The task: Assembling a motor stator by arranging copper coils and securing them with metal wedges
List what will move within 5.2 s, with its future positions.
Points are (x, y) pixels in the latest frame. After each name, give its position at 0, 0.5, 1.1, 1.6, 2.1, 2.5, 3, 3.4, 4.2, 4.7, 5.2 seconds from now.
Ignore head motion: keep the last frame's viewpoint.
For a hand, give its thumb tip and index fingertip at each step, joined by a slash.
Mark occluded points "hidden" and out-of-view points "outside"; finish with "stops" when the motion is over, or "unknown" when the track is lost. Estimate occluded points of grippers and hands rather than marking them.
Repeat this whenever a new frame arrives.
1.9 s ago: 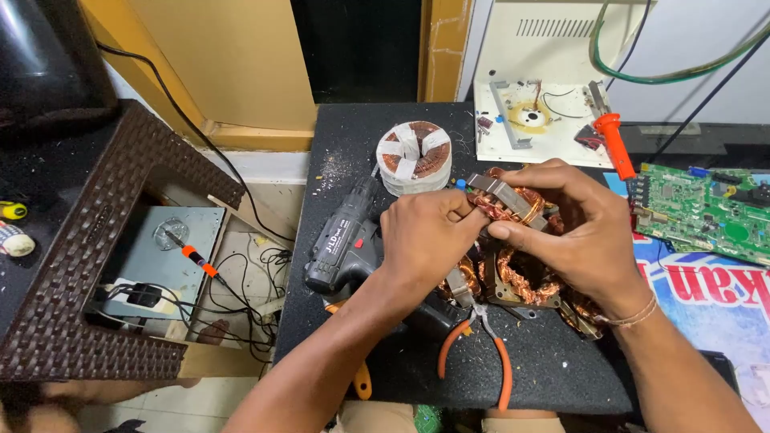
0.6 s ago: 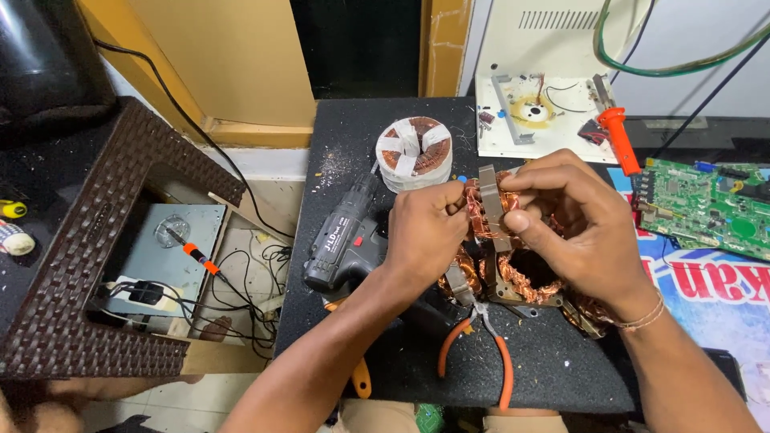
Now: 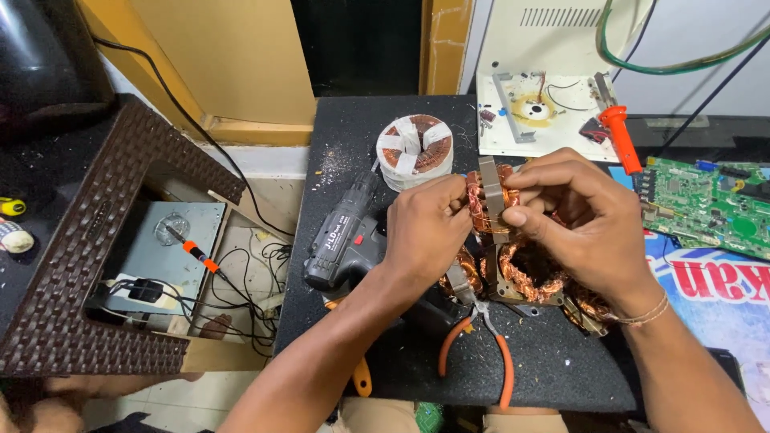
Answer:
left hand: (466, 198)/(447, 219) (470, 200)/(451, 219) (470, 201)/(456, 222) (476, 199)/(457, 217) (478, 200)/(455, 220) (478, 200)/(461, 219) (478, 200)/(461, 219) (479, 199)/(461, 219) (477, 197)/(454, 218) (479, 200)/(488, 217) (488, 195)/(509, 191)
right hand: (507, 213)/(511, 185) (511, 208)/(515, 189) (515, 202)/(518, 191) (515, 202)/(519, 191) (513, 205)/(519, 191) (510, 209)/(516, 195) (508, 209)/(517, 193) (511, 203)/(520, 194) (508, 204)/(519, 191) (513, 196)/(524, 184) (515, 193)/(525, 183)

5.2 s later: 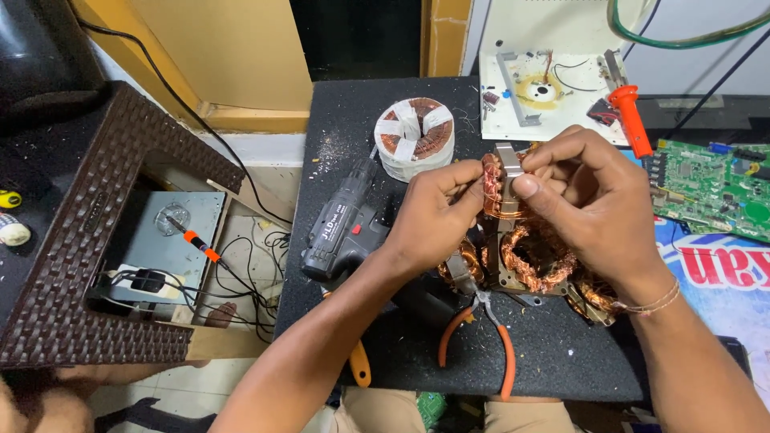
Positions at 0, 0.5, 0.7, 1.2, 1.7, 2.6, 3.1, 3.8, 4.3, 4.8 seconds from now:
left hand: (491, 182)/(513, 177) (491, 183)/(511, 184) (488, 185)/(494, 201) (487, 188)/(495, 196) (487, 186)/(497, 192) (487, 188)/(483, 203) stops
right hand: (519, 180)/(530, 169) (510, 192)/(531, 170) (507, 194)/(531, 169) (505, 196)/(534, 172) (503, 197)/(536, 175) (503, 202)/(535, 178) stops

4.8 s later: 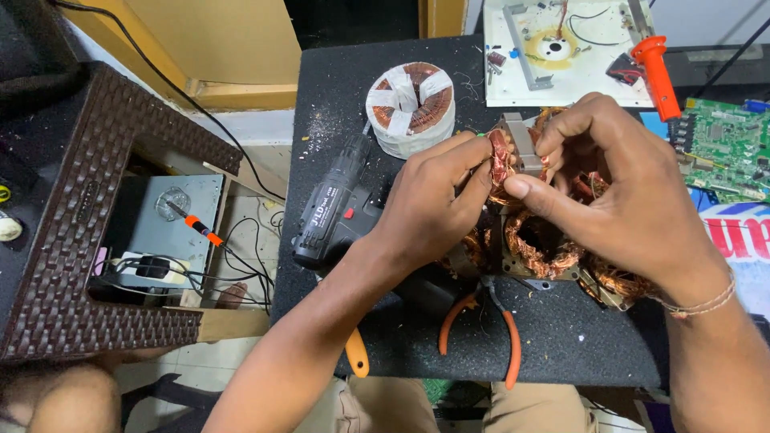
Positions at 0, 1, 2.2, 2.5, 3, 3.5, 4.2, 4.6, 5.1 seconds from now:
left hand: (489, 161)/(486, 179) (490, 159)/(481, 179) (491, 160)/(484, 179) (492, 161)/(483, 181) (493, 163)/(487, 183) (498, 163)/(500, 171) (498, 158)/(496, 177) (500, 157)/(506, 164) (498, 160)/(503, 168)
right hand: (512, 184)/(549, 154) (513, 184)/(552, 154) (511, 184)/(551, 154) (513, 183)/(551, 152) (516, 177)/(552, 150) (523, 166)/(548, 139) (520, 161)/(546, 134) (523, 154)/(545, 122) (521, 154)/(535, 123)

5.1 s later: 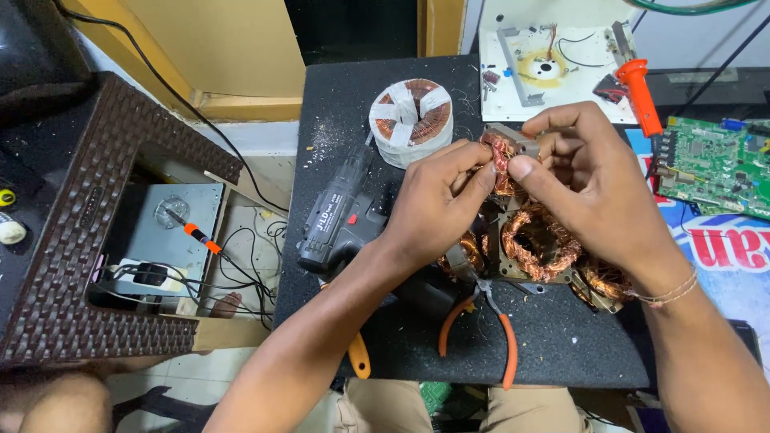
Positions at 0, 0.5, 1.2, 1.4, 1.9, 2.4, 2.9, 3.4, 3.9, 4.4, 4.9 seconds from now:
left hand: (494, 169)/(498, 177) (493, 168)/(496, 178) (491, 168)/(492, 181) (492, 170)/(490, 183) (491, 170)/(491, 184) (490, 169)/(493, 179) (489, 170)/(490, 182) (489, 171)/(487, 184) (490, 171)/(487, 183) (490, 170)/(481, 186) (489, 170)/(480, 188)
right hand: (515, 164)/(527, 136) (512, 172)/(521, 133) (511, 174)/(519, 137) (509, 173)/(519, 135) (510, 174)/(520, 135) stops

